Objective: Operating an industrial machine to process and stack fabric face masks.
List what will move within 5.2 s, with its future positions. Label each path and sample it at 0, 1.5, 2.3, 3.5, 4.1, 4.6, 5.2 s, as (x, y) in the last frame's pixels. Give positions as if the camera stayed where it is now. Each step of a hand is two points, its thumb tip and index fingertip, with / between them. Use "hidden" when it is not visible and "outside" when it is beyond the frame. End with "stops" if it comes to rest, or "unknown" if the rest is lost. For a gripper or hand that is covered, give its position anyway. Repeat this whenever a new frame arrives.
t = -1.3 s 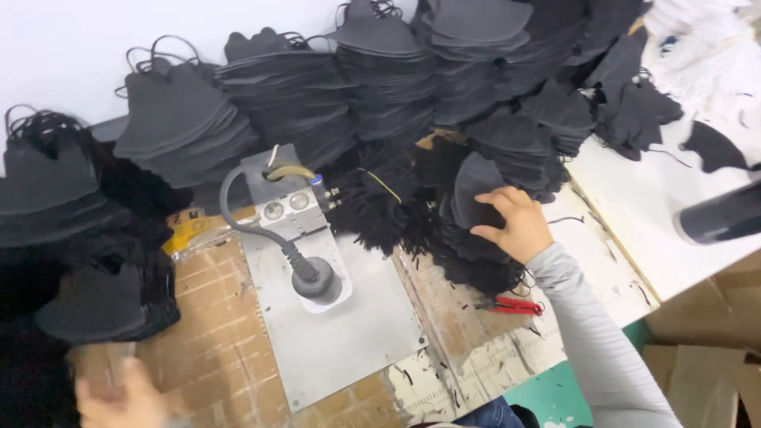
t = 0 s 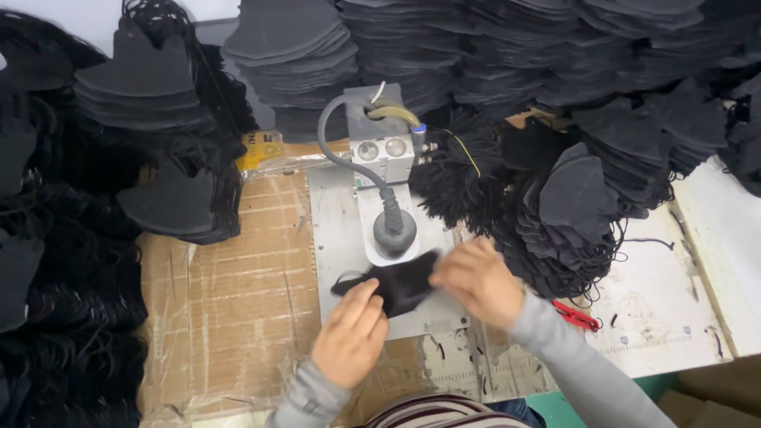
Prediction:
black fabric face mask: (392, 283) (353, 276) (347, 251) (386, 318) (308, 302) (245, 298) (232, 292)
left hand: (379, 329)/(379, 314) (393, 300)/(376, 262) (388, 272)/(366, 237) (377, 325)/(386, 308) (279, 310)/(271, 291) (230, 314)/(209, 296) (246, 315)/(234, 302)
right hand: (450, 284)/(443, 276) (409, 260)/(410, 248) (416, 267)/(415, 247) (433, 314)/(429, 269) (516, 254)/(517, 238) (559, 226)/(563, 208) (576, 265)/(580, 244)

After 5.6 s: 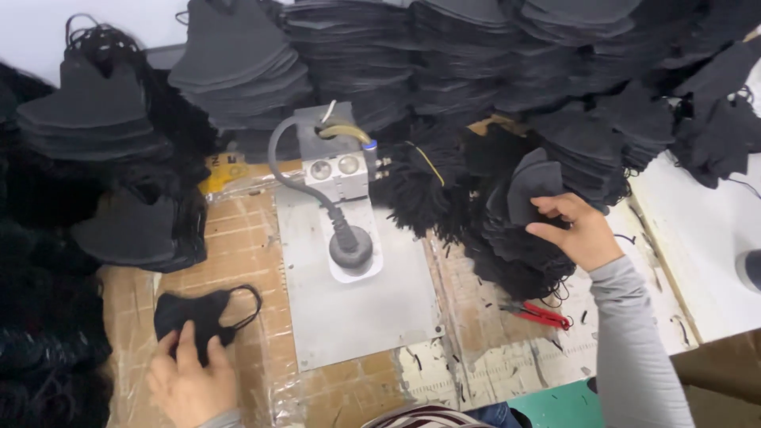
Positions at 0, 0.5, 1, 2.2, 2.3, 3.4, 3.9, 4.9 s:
black fabric face mask: (190, 321) (154, 331) stops
black fabric face mask: (537, 194) (429, 324) (353, 312) (332, 294) (331, 293) (320, 265) (315, 262) (331, 256)
left hand: (216, 343)/(190, 328) (421, 361)/(406, 322) (360, 350)/(361, 330) (368, 317)/(354, 282) (367, 314)/(353, 280) (356, 287)/(335, 252) (350, 284)/(330, 250) (353, 273)/(332, 247)
right hand: (531, 229)/(535, 203) (451, 333)/(454, 319) (429, 232)/(417, 220) (383, 279)/(378, 262) (383, 278)/(379, 261) (395, 274)/(390, 259) (391, 269)/(387, 254) (546, 222)/(555, 209)

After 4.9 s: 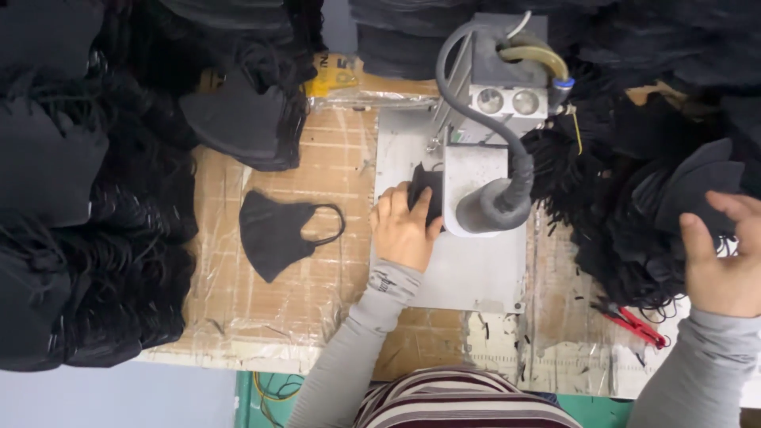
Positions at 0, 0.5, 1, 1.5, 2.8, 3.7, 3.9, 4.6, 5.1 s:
black fabric face mask: (426, 196) (396, 259) (288, 222) (283, 234) stops
black fabric face mask: (708, 196) (699, 202) (713, 188) (544, 293) (418, 238) (411, 230) (402, 215) (402, 207) (400, 204)
black elastic ear cord: hidden hidden hidden hidden hidden hidden (490, 245) (489, 275) (489, 275)
left hand: (442, 221)/(429, 187) (377, 267)/(383, 238) (290, 233)/(270, 200) (521, 333)/(512, 291) (446, 266)/(443, 227) (442, 259)/(437, 219) (436, 244)/(427, 204) (437, 232)/(426, 193) (439, 230)/(426, 190)
right hand: (689, 228)/(712, 217) (665, 237)/(698, 212) (689, 232)/(701, 223) (557, 315)/(576, 298) (488, 238)/(489, 222) (477, 234)/(480, 217) (502, 264)/(489, 253) (489, 230)/(492, 209) (486, 227)/(491, 208)

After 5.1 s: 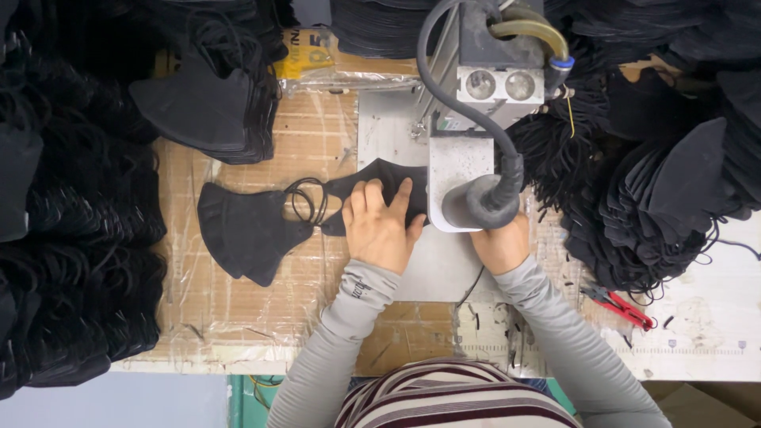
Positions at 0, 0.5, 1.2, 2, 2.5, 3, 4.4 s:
black fabric face mask: (380, 196) (376, 240) (251, 235) stops
black fabric face mask: (691, 168) (691, 168) (677, 185) (417, 256) (401, 236) (396, 228) (394, 194)
black elastic ear cord: (473, 285) (473, 285) (473, 285) (505, 250) hidden hidden hidden
left hand: (422, 220)/(406, 180) (352, 251)/(349, 213) (351, 271)/(339, 247) (425, 289)/(420, 251) (436, 264)/(429, 220) (433, 259)/(422, 215) (424, 225)/(391, 174)
right hand: (471, 215)/(475, 194) (670, 212)/(707, 182) (658, 236)/(673, 229) (472, 302)/(468, 292) (461, 221)/(464, 207) (447, 212)/(453, 200) (520, 220)/(519, 197)

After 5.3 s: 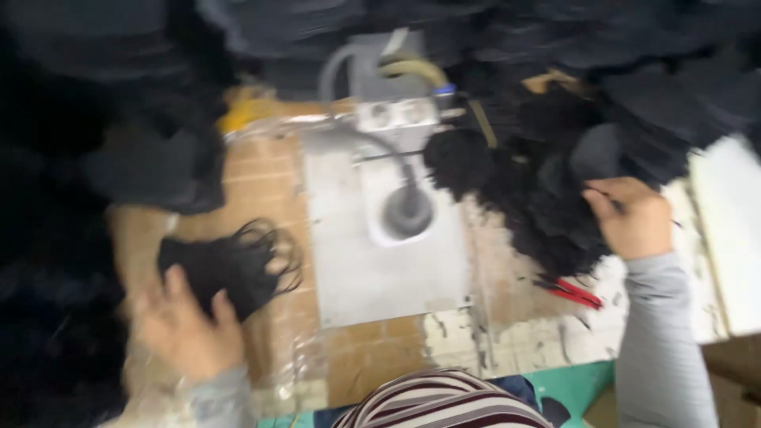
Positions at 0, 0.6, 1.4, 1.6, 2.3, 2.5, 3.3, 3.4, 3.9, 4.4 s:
black fabric face mask: (597, 160) (437, 296) (390, 269) (390, 272) (351, 250) (349, 250) (341, 226) (340, 225) stops
left hand: (227, 298)/(184, 270) (428, 320)/(419, 308) (372, 322)/(375, 307) (384, 318)/(382, 292) (393, 276)/(382, 237) (391, 276)/(380, 236) (386, 251)/(371, 214) (386, 248)/(370, 210) stops
right hand: (585, 193)/(595, 187) (437, 318)/(442, 308) (456, 258)/(448, 251) (460, 182)/(454, 173) (421, 232)/(421, 217) (419, 227)/(417, 213) (435, 251)/(422, 245) (427, 245)/(420, 231) (428, 234)/(427, 218) (432, 229)/(429, 214)

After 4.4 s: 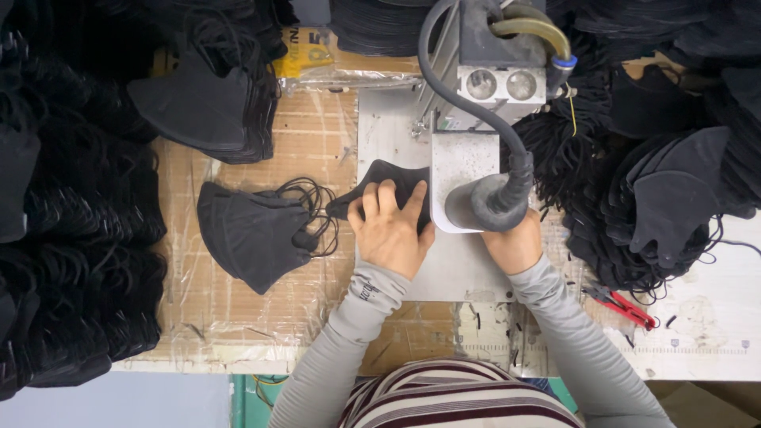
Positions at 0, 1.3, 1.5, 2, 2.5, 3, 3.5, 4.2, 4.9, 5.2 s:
black fabric face mask: (390, 194) (411, 240) (379, 247) (258, 231) (263, 242) stops
black fabric face mask: (672, 213) (672, 213) (672, 213) (684, 199) (494, 292) (419, 253) (402, 235) (398, 230) (394, 198) (393, 194)
left hand: (432, 226)/(422, 184) (381, 251)/(391, 214) (346, 259)/(339, 224) (263, 252)/(231, 219) (464, 321)/(461, 301) (441, 289)/(427, 255) (434, 265)/(428, 224) (434, 263)/(423, 218) (432, 232)/(416, 187) (433, 229)/(416, 184)
right hand: (480, 216)/(480, 200) (599, 360)/(605, 333) (669, 253)/(694, 240) (662, 226)/(668, 228) (523, 319)/(543, 310) (492, 210)/(494, 200) (471, 233)/(470, 219) (459, 213)/(459, 199) (471, 226)/(471, 208) (467, 217)/(473, 192)

